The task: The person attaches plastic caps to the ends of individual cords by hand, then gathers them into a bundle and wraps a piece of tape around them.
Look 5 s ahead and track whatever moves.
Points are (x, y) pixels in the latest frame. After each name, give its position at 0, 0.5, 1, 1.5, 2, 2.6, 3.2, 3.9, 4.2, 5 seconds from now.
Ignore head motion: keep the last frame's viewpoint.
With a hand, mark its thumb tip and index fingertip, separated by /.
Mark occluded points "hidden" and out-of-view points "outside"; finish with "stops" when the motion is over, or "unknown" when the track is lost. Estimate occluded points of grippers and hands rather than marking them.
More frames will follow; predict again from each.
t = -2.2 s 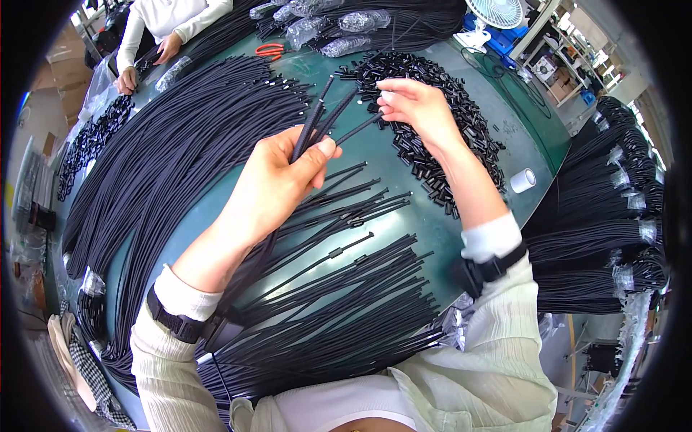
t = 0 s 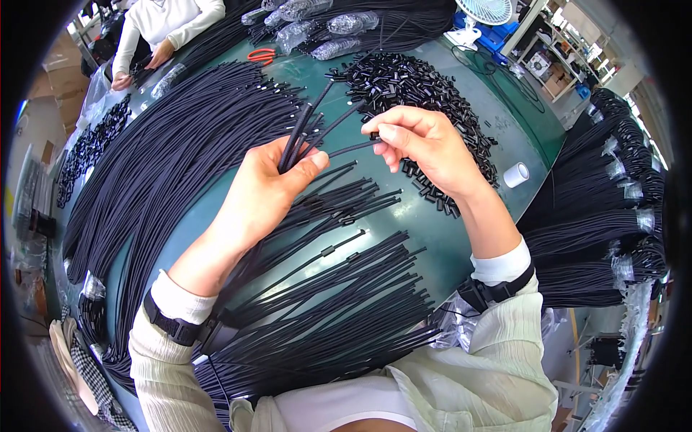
bunch of black cords: (287, 164) (288, 178) (267, 178) (281, 149) (284, 158) (294, 161) (281, 176) (279, 162) (277, 165) (280, 181)
small black plastic cap: (374, 136) (347, 169) hidden hidden hidden hidden hidden hidden hidden hidden
small black plastic cap: hidden hidden hidden hidden (373, 110) (345, 147) hidden hidden hidden hidden
left hand: (324, 156)/(318, 170) (333, 176)/(321, 186) (301, 170)/(305, 175) (312, 137)/(312, 152) (317, 146)/(311, 160) (334, 154)/(332, 171) (314, 171)/(316, 188) (310, 141)/(315, 149) (315, 149)/(314, 158) (312, 168)/(306, 191)
right hand: (384, 126)/(368, 128) (377, 158)/(365, 158) (378, 160)/(375, 158) (367, 95)/(371, 89) (382, 108)/(364, 104) (352, 153)/(348, 159) (372, 171)/(381, 188) (358, 115)/(358, 108) (367, 121)/(360, 123) (356, 166)/(342, 168)

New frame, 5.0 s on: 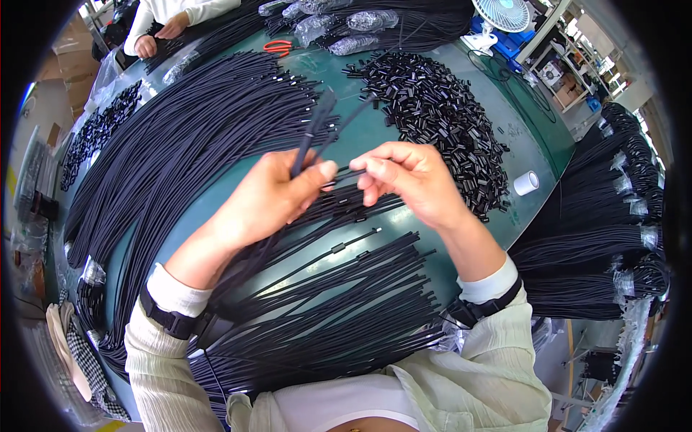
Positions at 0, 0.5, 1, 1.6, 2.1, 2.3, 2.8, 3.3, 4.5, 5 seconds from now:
bunch of black cords: (295, 173) (288, 141) (289, 140) (310, 160) (298, 171) (272, 158) (285, 151) (279, 147) (292, 176) (312, 143)
small black plastic cap: hidden hidden (378, 96) (361, 155) hidden hidden hidden hidden hidden hidden
left hand: (328, 161)/(320, 185) (321, 118)/(332, 136) (324, 126)/(326, 141) (352, 154)/(347, 171) (340, 165)/(330, 186) (307, 138)/(311, 160) (327, 134)/(328, 149) (322, 135)/(319, 148) (328, 170)/(324, 192) (349, 128)/(359, 149)
right hand: (374, 162)/(359, 163) (362, 97)/(365, 92) (387, 92)/(378, 90) (390, 132)/(387, 132) (394, 170)/(388, 172) (395, 160)/(392, 157) (373, 107)/(373, 102) (373, 119)/(367, 111) (394, 176)/(390, 175) (400, 110)/(408, 107)

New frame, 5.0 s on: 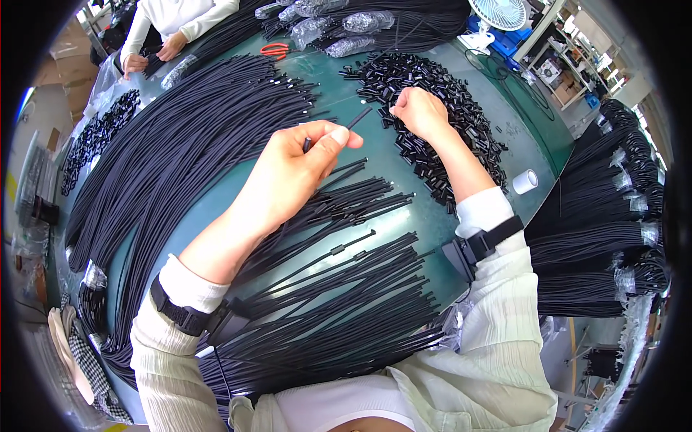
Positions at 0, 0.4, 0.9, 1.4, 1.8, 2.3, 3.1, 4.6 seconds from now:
bunch of black cords: (307, 148) (309, 159) (328, 186) (278, 201) (299, 220) (301, 183) (307, 194) (284, 231)
small black plastic cap: hidden (383, 132) (370, 175) (350, 199) hidden hidden hidden hidden
left hand: (343, 133)/(353, 153) (351, 152)/(353, 161) (368, 180)/(365, 190) (314, 171)/(308, 202) (329, 208)/(329, 221) (334, 171)/(338, 182) (341, 183)/(340, 195) (301, 278)/(303, 258)
right hand: (395, 111)/(403, 109) (392, 135)/(385, 125) (384, 174)/(377, 166) (406, 180)/(402, 182) (392, 118)/(390, 112) (384, 154)/(378, 142) (394, 158)/(388, 154) (380, 227)/(350, 172)

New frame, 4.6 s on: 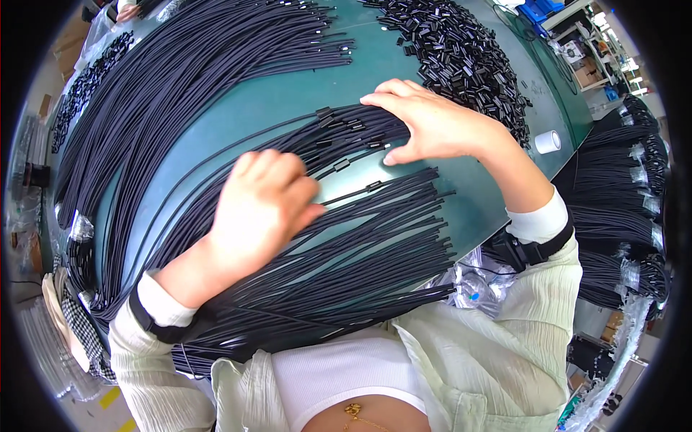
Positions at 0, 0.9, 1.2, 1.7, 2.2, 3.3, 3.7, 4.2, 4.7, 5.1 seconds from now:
bunch of black cords: (287, 157) (217, 200) (213, 203) (236, 177) (239, 177) (189, 181) (174, 159) (157, 171) (146, 187) (103, 219)
left hand: (303, 211)/(308, 186) (287, 186)/(271, 140) (288, 185)/(272, 141) (274, 179)/(264, 134) (275, 179)/(269, 135) (238, 86)/(276, 100) (180, 51)/(245, 68) (162, 65)/(215, 71) (145, 76)/(192, 80) (48, 131)/(121, 76)
right hand: (397, 159)/(368, 95) (374, 149)/(377, 121) (374, 143)/(377, 121) (382, 138)/(381, 123) (370, 146)/(373, 132) (308, 72)/(265, 23) outside outside (111, 59)/outside unknown

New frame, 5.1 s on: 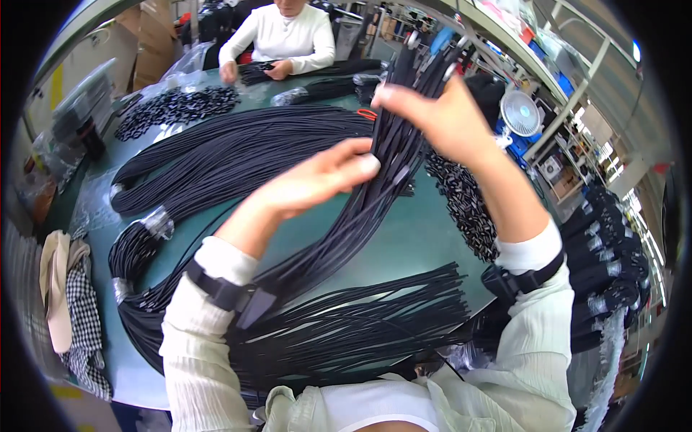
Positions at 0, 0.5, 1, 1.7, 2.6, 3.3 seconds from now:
bunch of black cords: (362, 216) (274, 183) (299, 159) (334, 171) (348, 185) (343, 208)
left hand: (369, 153)/(379, 159) (170, 21)/(198, 11) (316, 88)/(317, 98) (359, 98)/(353, 104) (397, 126)/(393, 134) (366, 190)/(361, 203)
right hand: (390, 86)/(384, 87) outside outside (349, 17)/(350, 28) (384, 15)/(373, 24) (468, 16)/(454, 18)

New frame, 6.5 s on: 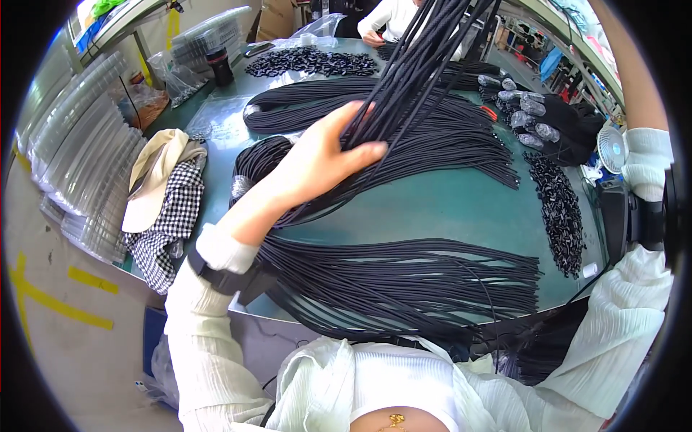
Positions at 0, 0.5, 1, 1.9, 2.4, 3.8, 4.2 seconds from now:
bunch of black cords: (384, 113) (395, 122) (414, 198) (365, 217) (361, 216) (414, 193) (377, 166)
left hand: (374, 142)/(362, 132) (296, 206)/(287, 194) (320, 181)/(362, 172) (353, 206)/(364, 200) (344, 201)/(360, 194) (301, 204)/(304, 178) (295, 206)/(288, 196)

